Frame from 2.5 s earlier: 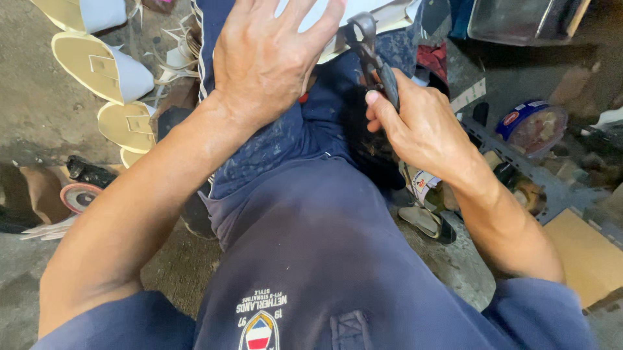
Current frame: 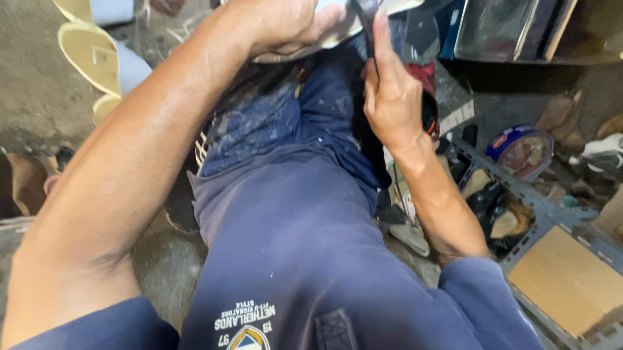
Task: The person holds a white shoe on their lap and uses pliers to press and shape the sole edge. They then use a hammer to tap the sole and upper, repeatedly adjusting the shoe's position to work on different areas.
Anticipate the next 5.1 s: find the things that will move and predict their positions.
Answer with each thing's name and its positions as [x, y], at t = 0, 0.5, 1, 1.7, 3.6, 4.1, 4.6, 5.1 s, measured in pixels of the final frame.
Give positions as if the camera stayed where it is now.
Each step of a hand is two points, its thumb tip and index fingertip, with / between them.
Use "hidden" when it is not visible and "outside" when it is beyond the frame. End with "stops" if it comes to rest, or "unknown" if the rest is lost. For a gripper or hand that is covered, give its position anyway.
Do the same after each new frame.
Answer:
white strap shoe: [336, 27] [344, 12] [357, 9] hidden [371, 9] [357, 11] [342, 14] [327, 16]
dark metal pliers: [370, 34] [398, 69] [399, 53] [400, 61] [398, 60] [394, 48] [393, 25] [391, 40]
left hand: [344, 10]/[310, 21] [344, 26]/outside [347, 31]/outside unknown
right hand: [384, 78]/[394, 37] [389, 84]/[393, 78] [392, 79]/[402, 60] [392, 77]/[401, 59] [397, 77]/[398, 65] [391, 68]/[407, 17] [397, 45]/outside [381, 61]/[385, 24]

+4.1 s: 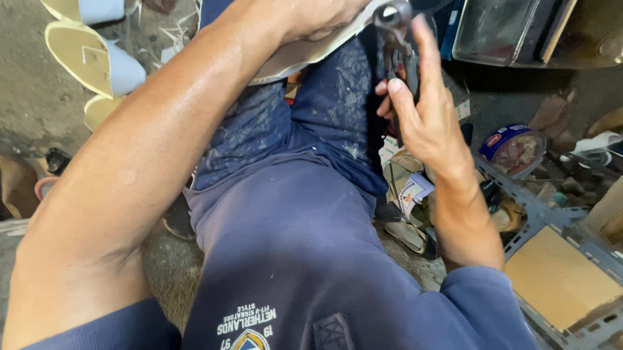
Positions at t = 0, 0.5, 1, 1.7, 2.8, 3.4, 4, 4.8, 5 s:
white strap shoe: [361, 16] [345, 18] [330, 21] [319, 22] [307, 27] [318, 29] [300, 43] [331, 30] [329, 30]
dark metal pliers: [399, 58] [399, 35] [396, 48] [363, 118] [321, 112] [343, 97] [343, 83] [355, 86] [361, 80]
right hand: [396, 79]/[414, 26] [402, 54]/[437, 9] [385, 68]/[391, 33] [348, 135]/[342, 114] [319, 130]/[327, 147] [345, 114]/[355, 105] [346, 90]/[345, 83] [360, 101]/[362, 90] [366, 94]/[375, 95]

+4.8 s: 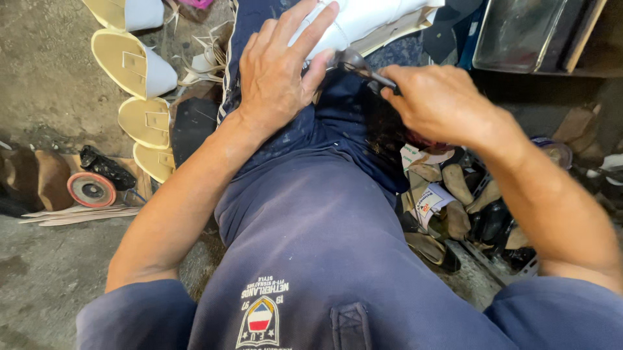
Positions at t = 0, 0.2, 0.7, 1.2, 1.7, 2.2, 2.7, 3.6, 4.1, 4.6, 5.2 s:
white strap shoe: [360, 21] [359, 21] [363, 22] [362, 21] [363, 29] [369, 29] [370, 32] [370, 32] [383, 34] [338, 23] [341, 13]
dark metal pliers: [380, 80] [386, 74] [379, 101] [382, 84] [379, 98] [391, 86] [397, 88] [397, 75] [388, 100] [362, 153] [362, 153]
left hand: [326, 51]/[330, 7] [327, 49]/[330, 7] [329, 52]/[333, 7] [330, 53]/[333, 8] [346, 54]/[340, 2] [342, 57]/[351, 5] [345, 63]/[354, 10] [358, 55]/[354, 14] [371, 66]/[363, 7] [337, 25]/[316, 9] [340, 27]/[320, 28]
right hand: [385, 93]/[386, 84] [390, 86]/[399, 88] [385, 105]/[380, 99] [382, 89]/[389, 77] [374, 99]/[389, 102] [400, 95]/[399, 74] [405, 92]/[417, 79] [398, 86]/[411, 89] [387, 108]/[396, 104] outside [389, 17]/[400, 1]

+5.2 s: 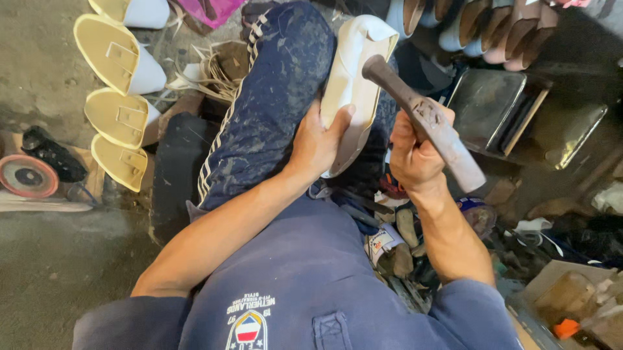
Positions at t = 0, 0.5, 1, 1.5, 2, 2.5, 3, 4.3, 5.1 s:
white strap shoe: [356, 92] [357, 101] [356, 101] [356, 100] [349, 97] [356, 99] [355, 101] [348, 111] [345, 109]
cobbler's hammer: [424, 117] [426, 97] [420, 80] [404, 120] [389, 133] [382, 163] [400, 188] [401, 165] [337, 175]
left hand: [356, 106]/[334, 96] [351, 109]/[336, 108] [345, 112]/[334, 100] [362, 124]/[344, 96] [363, 142]/[340, 91] [358, 156]/[330, 96] [354, 160]/[326, 96] [313, 147]/[320, 102] [310, 145]/[316, 101]
right hand: [398, 114]/[408, 103] [390, 102]/[391, 112] [394, 92]/[395, 88] [381, 131]/[380, 127] [371, 140]/[375, 137] [368, 163]/[376, 160] [375, 182]/[379, 180] [382, 177]/[383, 170] [329, 171]/[332, 165]

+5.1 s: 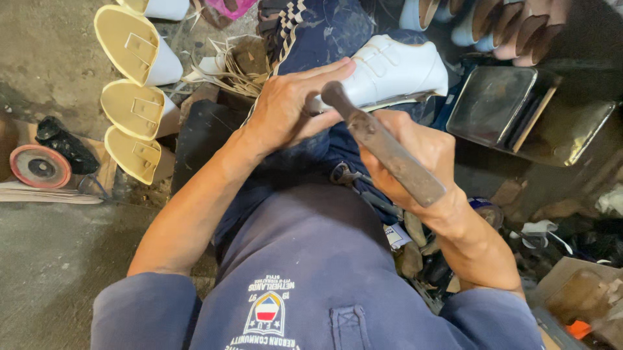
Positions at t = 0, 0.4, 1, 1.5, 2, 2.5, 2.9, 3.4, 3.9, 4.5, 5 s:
white strap shoe: [380, 76] [377, 70] [387, 85] [382, 79] [381, 80] [377, 83] [389, 89] [388, 90] [467, 116] [409, 149] [410, 77]
dark metal pliers: [362, 185] [362, 185] [362, 185] [362, 185] [362, 185] [362, 185] [362, 185] [362, 185] [362, 185] [383, 190] [403, 196]
cobbler's hammer: [375, 138] [430, 119] [454, 125] [457, 132] [484, 162] [481, 146] [431, 138] hidden hidden hidden hidden
left hand: [341, 115]/[351, 67] [342, 110]/[349, 60] [340, 123]/[353, 86] [345, 95]/[345, 54] [344, 93]/[350, 51] [360, 130]/[366, 56] [361, 125]/[381, 80] [382, 127]/[373, 72] [433, 141]/[502, 60] [399, 200]/[418, 154] [369, 104]/[358, 50]
right hand: [366, 134]/[369, 128] [409, 124]/[418, 114] [440, 130]/[441, 131] [442, 130]/[435, 124] [448, 140]/[429, 163] [457, 145]/[443, 150] [422, 141]/[427, 128] [548, 29]/[566, 80] unknown

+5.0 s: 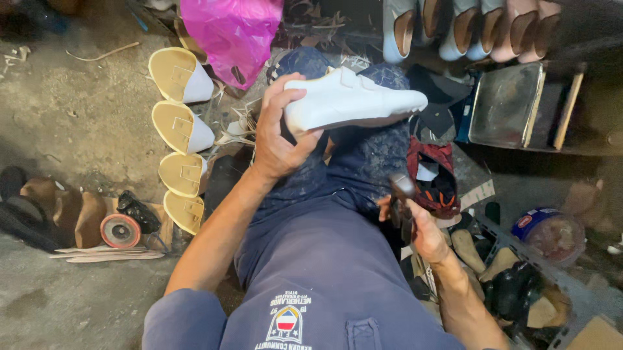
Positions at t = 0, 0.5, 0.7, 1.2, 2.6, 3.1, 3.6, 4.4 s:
white strap shoe: [350, 102] [355, 103] [355, 108] [352, 114] [365, 103] [359, 109] [369, 103] [366, 98]
dark metal pliers: [402, 209] [365, 164] [370, 161] [371, 168] [377, 161] [378, 146] [390, 122] [363, 136]
left hand: [323, 130]/[301, 92] [331, 129]/[335, 101] [337, 130]/[338, 109] [337, 134]/[336, 113] [335, 126]/[344, 84] [351, 118]/[346, 107] [336, 110]/[338, 110] [336, 117]/[357, 69]
right hand: [412, 204]/[385, 206] [362, 180]/[362, 157] [365, 177]/[365, 157] [365, 181]/[368, 189] [377, 166]/[380, 159] [383, 158]/[388, 149] [387, 143]/[399, 116] [372, 150]/[376, 120]

